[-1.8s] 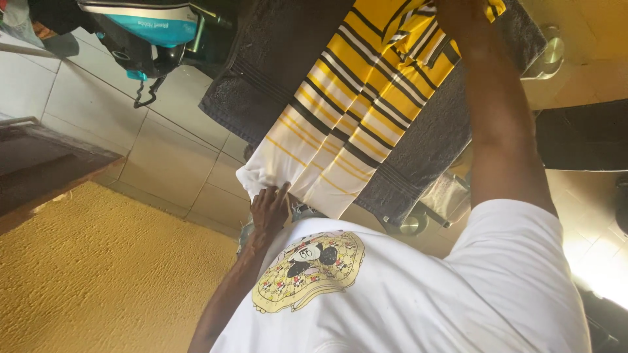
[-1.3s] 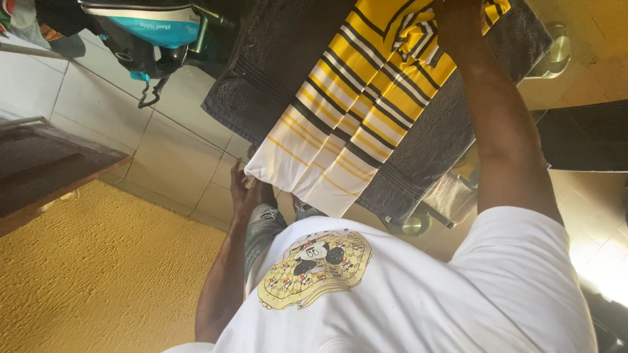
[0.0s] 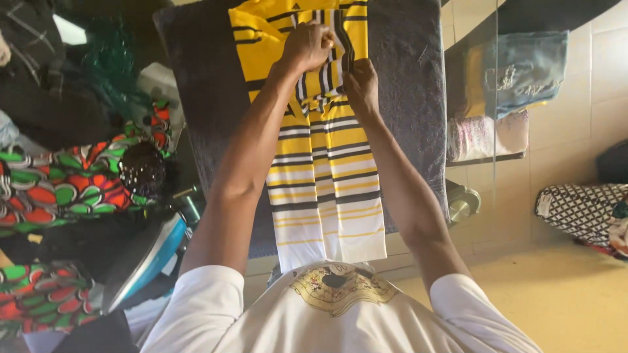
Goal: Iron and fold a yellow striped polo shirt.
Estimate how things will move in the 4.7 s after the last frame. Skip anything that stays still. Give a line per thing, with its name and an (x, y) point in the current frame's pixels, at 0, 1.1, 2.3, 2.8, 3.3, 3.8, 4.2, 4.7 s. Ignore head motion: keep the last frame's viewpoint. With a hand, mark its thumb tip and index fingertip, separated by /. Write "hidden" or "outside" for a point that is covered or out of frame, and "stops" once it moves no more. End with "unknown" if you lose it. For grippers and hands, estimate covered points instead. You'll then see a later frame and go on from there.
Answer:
yellow striped polo shirt: (316, 123) (307, 124) (316, 119) (317, 117) (316, 123) (303, 118) stops
left hand: (329, 37)/(328, 39) (350, 14)/(347, 15) (304, 14)/(297, 11) outside (252, 27)/(251, 6) (289, 106)/(275, 74) (296, 237)/(281, 217) (303, 313)/(291, 294)
right hand: (345, 73)/(349, 69) (346, 85)/(353, 77) (295, 105)/(294, 87) (296, 101)/(297, 85) (279, 105)/(288, 76) (291, 185)/(305, 158) (307, 245)/(314, 224) (317, 312)/(323, 291)

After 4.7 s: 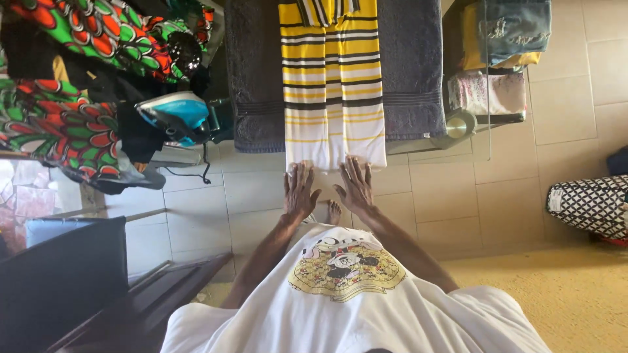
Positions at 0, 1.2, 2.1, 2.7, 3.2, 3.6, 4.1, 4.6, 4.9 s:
blue steam iron: (177, 116) (204, 58) outside outside (257, 15) (281, 46) (292, 88) (310, 122) (308, 95)
left hand: (320, 191)/(311, 167) (216, 156)/(226, 152) (238, 46)/(242, 47) (236, 45)/(239, 50) (244, 66)/(244, 62) (251, 89)/(249, 83) (258, 115)/(257, 108) (286, 141)/(285, 132) (282, 150)/(282, 141)
right hand: (334, 186)/(341, 162) (197, 60)/(202, 68) outside outside outside/(257, 8) (283, 23)/(290, 46) (293, 68)/(299, 83) (313, 105)/(318, 122) (308, 73)/(315, 86)

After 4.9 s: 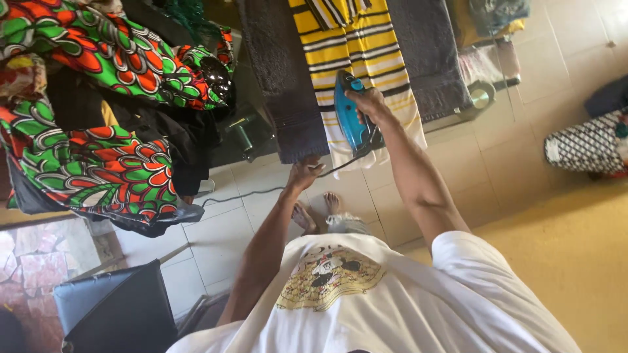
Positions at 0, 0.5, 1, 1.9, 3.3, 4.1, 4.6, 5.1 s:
yellow striped polo shirt: (348, 39) (348, 39) (348, 39) (348, 39) (369, 73) (368, 62) (361, 55) (368, 51)
blue steam iron: (355, 113) (321, 154) (340, 174) (227, 131) (248, 157) stops
left hand: (324, 168)/(321, 159) (287, 163)/(288, 159) (289, 169)/(287, 164) (280, 148)/(278, 138) (376, 189)/(365, 182) (364, 141)/(370, 136) (344, 111)/(341, 109) (337, 93)/(333, 91)
right hand: (347, 90)/(354, 101) (305, 140)/(316, 144) (329, 159)/(339, 170) (247, 146)/(235, 139) (433, 173)/(426, 168) (436, 123)/(426, 122) (420, 82)/(417, 88) (427, 71)/(434, 72)

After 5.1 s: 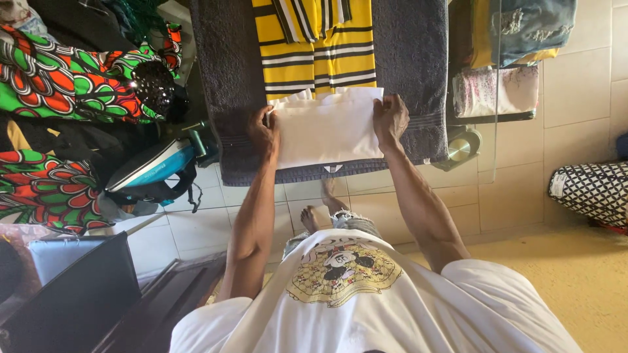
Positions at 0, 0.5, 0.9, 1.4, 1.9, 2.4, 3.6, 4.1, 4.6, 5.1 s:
yellow striped polo shirt: (318, 67) (319, 68) (318, 70) (256, 83) stops
blue steam iron: (155, 175) (155, 175) (155, 175) (155, 175) (155, 175) (160, 182) (255, 165) (313, 145) (332, 143) (332, 143)
left hand: (274, 112)/(271, 108) (275, 110)/(266, 98) (274, 113)/(269, 99) (306, 142)/(290, 118) (302, 182)/(293, 157) (246, 235)/(242, 227) (245, 141)/(247, 139) (294, 149)/(283, 122) stops
right hand: (375, 101)/(383, 103) (375, 102)/(376, 92) (376, 102)/(378, 86) (347, 134)/(363, 110) (304, 158)/(313, 138) (166, 205)/(172, 192) (250, 150)/(262, 164) (316, 124)/(320, 142) (340, 125)/(344, 140) (339, 120)/(343, 138)

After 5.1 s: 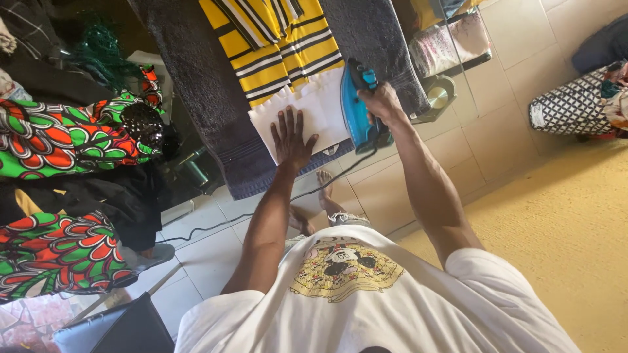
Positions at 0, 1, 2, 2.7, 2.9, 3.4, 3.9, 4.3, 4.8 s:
yellow striped polo shirt: (286, 64) (286, 64) (286, 64) (286, 64) (286, 64) (286, 64) outside outside outside
blue steam iron: (361, 106) (289, 158) (261, 135) (178, 154) (189, 168) (170, 174) stops
left hand: (317, 135)/(299, 110) (263, 150)/(239, 134) (252, 157)/(225, 138) (239, 170)/(207, 144) (260, 160)/(237, 136) (237, 60)/(230, 51) outside outside (251, 27)/(244, 14)
right hand: (357, 87)/(366, 103) (280, 154)/(288, 153) (253, 129)/(266, 134) (187, 177)/(194, 164) (199, 166)/(205, 153) (283, 54)/(286, 42) outside outside outside

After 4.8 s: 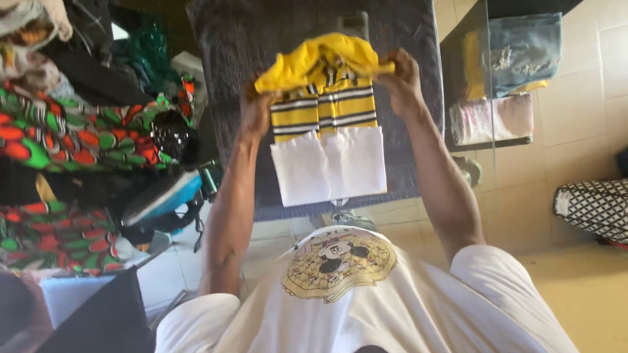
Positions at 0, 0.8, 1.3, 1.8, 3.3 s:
yellow striped polo shirt: (324, 113) (320, 158) (320, 160) (324, 157) (325, 120)
left hand: (277, 95)/(273, 82) (302, 183)/(294, 177) (296, 214)/(289, 213) (309, 196)/(300, 195) (293, 163)/(277, 154)
right hand: (377, 75)/(384, 62) (355, 186)/(357, 174) (368, 163)/(367, 151) (334, 140)/(337, 115) (389, 134)/(388, 137)

